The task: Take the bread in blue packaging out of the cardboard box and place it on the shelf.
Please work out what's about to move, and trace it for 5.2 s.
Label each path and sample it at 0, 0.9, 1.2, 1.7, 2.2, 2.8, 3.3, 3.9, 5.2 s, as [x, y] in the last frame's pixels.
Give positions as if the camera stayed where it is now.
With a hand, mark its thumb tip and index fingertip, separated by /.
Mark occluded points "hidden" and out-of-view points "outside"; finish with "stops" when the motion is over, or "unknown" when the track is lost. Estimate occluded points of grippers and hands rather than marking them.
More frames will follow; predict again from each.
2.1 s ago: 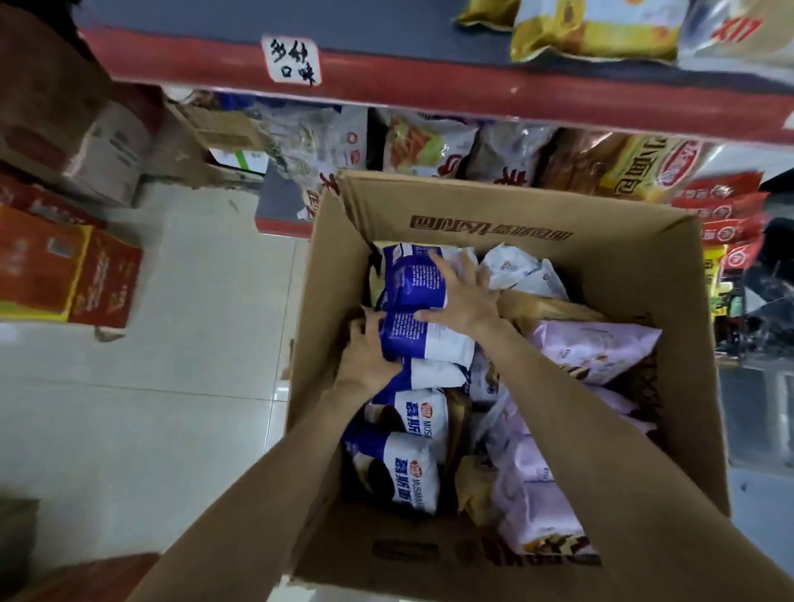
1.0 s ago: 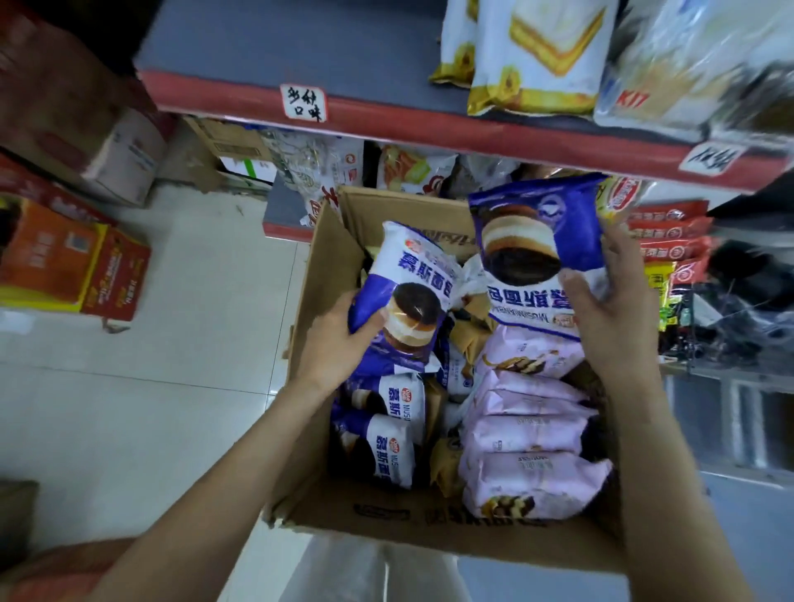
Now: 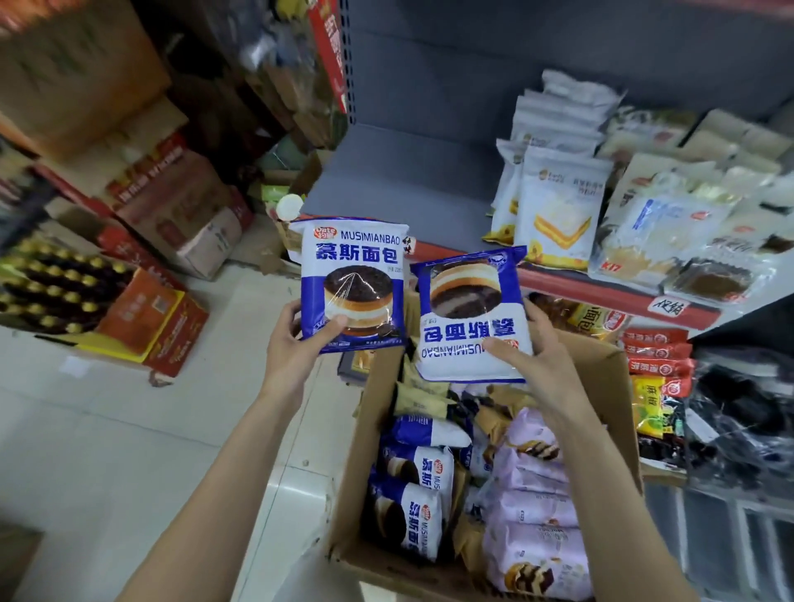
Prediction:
blue and white bread packet: [471, 314] [427, 132] [446, 118] [460, 75] stops
blue and white bread packet: [354, 283] [341, 169] [371, 154] [403, 144] [462, 134] [468, 85] stops
blue and white bread packet: [428, 432] [428, 432] [428, 432] [428, 432] [428, 432] [428, 432] [441, 430] [436, 391] [429, 157]
blue and white bread packet: [417, 467] [417, 467] [417, 467] [417, 467] [417, 467] [417, 467] [417, 467] [418, 457] [484, 178]
left hand: [344, 319]/[320, 301] [332, 186]/[311, 176] [360, 166]/[340, 155] [382, 154]/[374, 122] [440, 153]/[429, 125] [448, 263]/[458, 266] [427, 453]/[442, 410] [427, 397]/[422, 371] [409, 158]/[401, 149]
right hand: [483, 342]/[511, 298] [435, 118]/[429, 88] [466, 99]/[462, 54] [437, 151]/[460, 85] [444, 182]/[483, 152] [463, 329]/[461, 317] [466, 452]/[467, 435] [429, 462]/[442, 459] [502, 161]/[524, 143]

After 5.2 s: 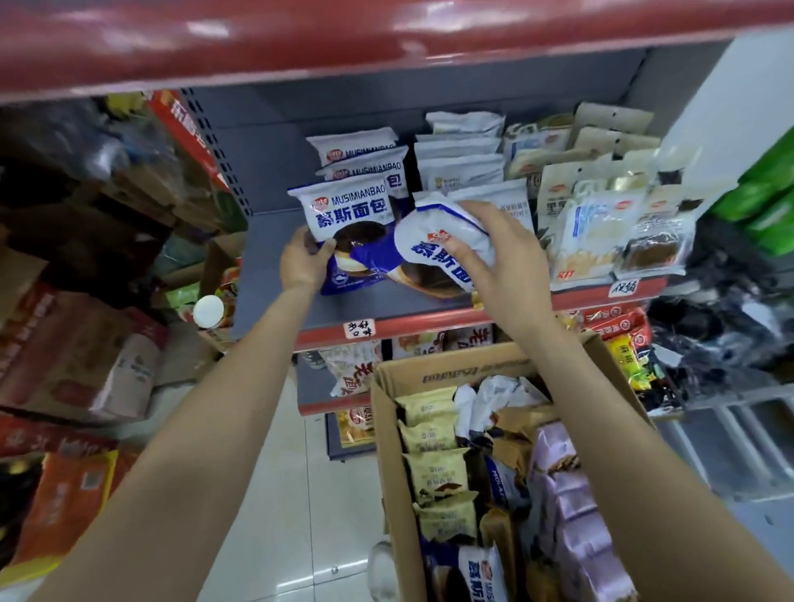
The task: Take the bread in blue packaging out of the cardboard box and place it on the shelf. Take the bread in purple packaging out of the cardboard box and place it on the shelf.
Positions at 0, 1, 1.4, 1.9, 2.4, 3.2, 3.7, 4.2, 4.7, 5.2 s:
blue and white bread packet: [350, 230] [326, 203] stops
blue and white bread packet: [428, 248] [394, 207] stops
blue and white bread packet: [465, 573] [465, 573] [465, 573] [475, 581] [429, 422] [376, 261] [364, 260] stops
purple mousse bread packet: [556, 447] [556, 447] [556, 447] [556, 447] [556, 447] [556, 447] [556, 447] [556, 447] [586, 437] [571, 425]
purple mousse bread packet: [602, 581] [602, 581] [602, 581] [602, 581] [602, 581] [602, 581] [602, 581] [602, 581] [703, 559] [709, 574]
left hand: [332, 240]/[318, 231] [353, 314]/[350, 295] [401, 495]/[376, 465] [395, 510]/[371, 474] [421, 436]/[391, 390] [377, 284]/[353, 262] [356, 324]/[354, 311] [531, 468]/[520, 444] [569, 450]/[554, 406] [554, 439]/[532, 422]
right hand: [447, 235]/[458, 207] [458, 378]/[453, 366] [475, 528]/[470, 503] [480, 563]/[477, 545] [439, 415]/[428, 364] [424, 320]/[416, 272] [467, 364]/[455, 334] [620, 516]/[617, 484] [633, 567]/[659, 501] [655, 567]/[667, 556]

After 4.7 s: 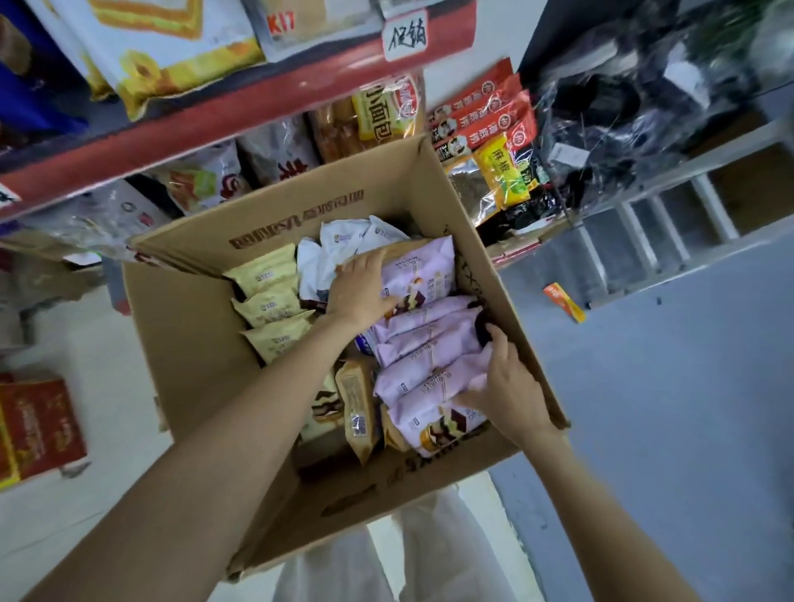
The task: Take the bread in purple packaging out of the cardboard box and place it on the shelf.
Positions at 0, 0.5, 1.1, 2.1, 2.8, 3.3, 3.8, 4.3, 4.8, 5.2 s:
purple mousse bread packet: [416, 276] [369, 270] [27, 352] outside outside outside outside outside outside outside
purple mousse bread packet: [440, 407] [441, 416] [298, 389] outside outside outside outside outside stops
left hand: [398, 294]/[382, 246] [346, 290]/[328, 274] [19, 386]/[42, 368] outside outside outside outside outside outside [220, 343]/[235, 317]
right hand: [448, 400]/[487, 329] [466, 397]/[477, 385] [352, 289]/[355, 288] outside outside outside outside outside outside [290, 352]/[290, 339]

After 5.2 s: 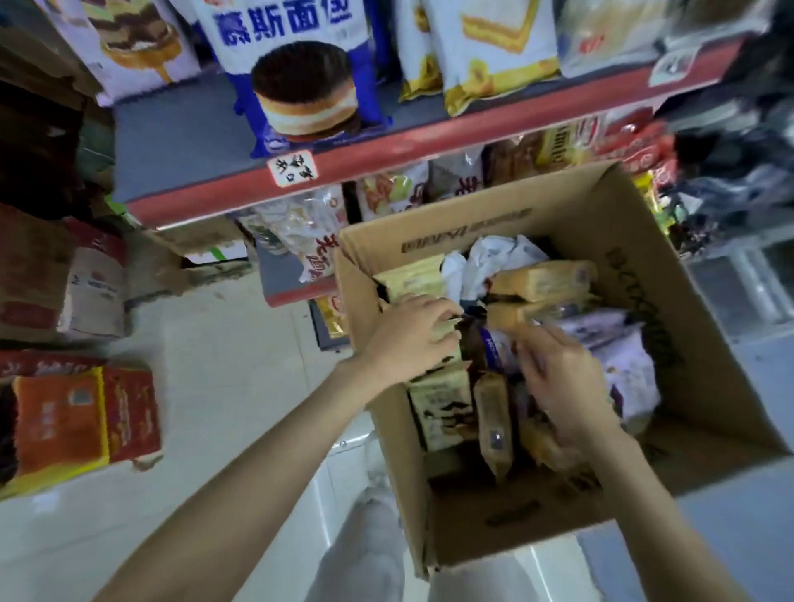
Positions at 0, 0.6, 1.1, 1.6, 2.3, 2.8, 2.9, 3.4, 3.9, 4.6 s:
purple mousse bread packet: [627, 372] [629, 377] [618, 397] [655, 363] [448, 293] [232, 151] [231, 134] [76, 67] [114, 40] outside
purple mousse bread packet: [598, 335] [598, 335] [567, 362] [543, 343] [185, 292] [31, 66] [28, 26] [44, 20] outside outside
left hand: [459, 326]/[463, 304] [605, 376]/[588, 332] [572, 357]/[559, 344] [509, 328]/[498, 324] [144, 324]/[121, 286] outside [5, 54]/outside [20, 47]/[22, 34] [118, 116]/[124, 96] [417, 309]/[426, 294]
right hand: [521, 343]/[512, 332] [612, 386]/[671, 389] [591, 387]/[617, 399] [639, 373]/[665, 349] [479, 264]/[481, 214] [285, 150]/[319, 100] [285, 130]/[320, 82] [144, 69]/outside [171, 143]/[177, 61] [532, 331]/[526, 317]

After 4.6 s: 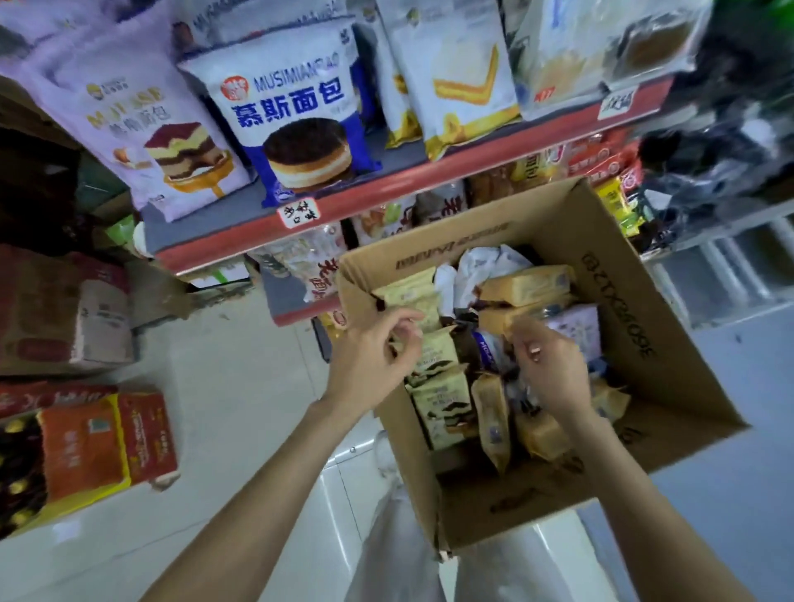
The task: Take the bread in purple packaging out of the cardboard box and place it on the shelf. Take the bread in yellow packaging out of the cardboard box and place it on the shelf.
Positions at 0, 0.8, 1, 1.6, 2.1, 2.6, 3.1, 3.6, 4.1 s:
purple mousse bread packet: [574, 333] [562, 348] [559, 350] [373, 289] [114, 141] [165, 166] [156, 177] stops
yellow chocolate bread packet: [511, 319] [511, 319] [511, 319] [511, 319] [511, 319] [511, 319] [511, 319] [511, 319] [532, 310]
left hand: [415, 329]/[421, 315] [540, 342]/[537, 310] [546, 345]/[529, 321] [362, 337]/[347, 320] [125, 201]/[102, 189] [164, 206]/[150, 225] [248, 282]/[235, 243] [491, 337]/[484, 319] [526, 335]/[509, 287]
right hand: [515, 337]/[510, 325] [590, 340]/[585, 303] [601, 337]/[599, 312] [460, 292]/[439, 261] [229, 206]/[194, 137] [238, 217]/[216, 154] [369, 286]/[356, 276] [571, 321]/[555, 302] [538, 292]/[526, 248]

